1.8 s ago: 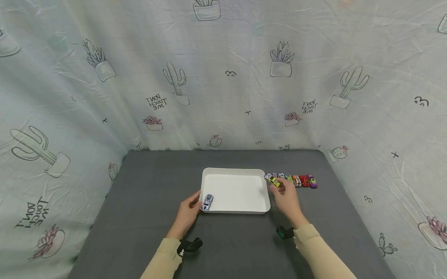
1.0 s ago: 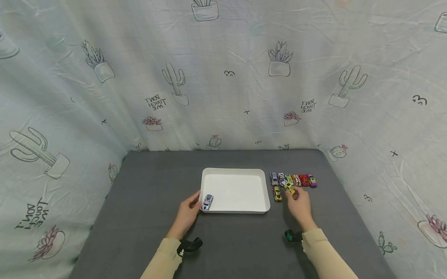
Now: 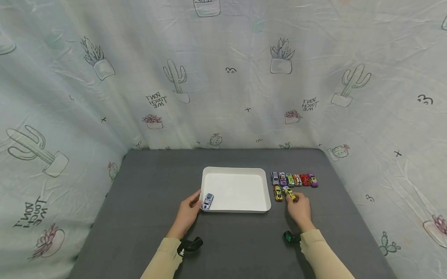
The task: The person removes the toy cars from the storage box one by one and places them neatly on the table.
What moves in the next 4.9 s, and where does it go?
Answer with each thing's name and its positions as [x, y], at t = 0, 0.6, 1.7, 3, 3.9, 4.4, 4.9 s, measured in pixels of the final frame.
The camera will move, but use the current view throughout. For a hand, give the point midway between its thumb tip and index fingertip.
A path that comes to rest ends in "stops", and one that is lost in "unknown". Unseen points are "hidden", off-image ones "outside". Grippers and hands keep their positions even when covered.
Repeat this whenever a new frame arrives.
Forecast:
right hand: [291, 197] [290, 197] [290, 196] [291, 193] [267, 180] [237, 183] [216, 189]

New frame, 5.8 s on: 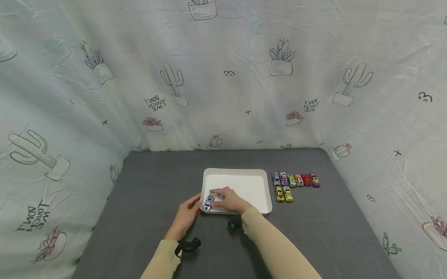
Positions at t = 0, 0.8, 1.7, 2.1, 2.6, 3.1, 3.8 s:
white and blue toy car: [209, 202] [210, 204] [215, 199] [226, 188] [244, 183] [266, 183] [300, 190]
right hand: [208, 200] [208, 203] [213, 201] [225, 190] [242, 186] [266, 185] [301, 192]

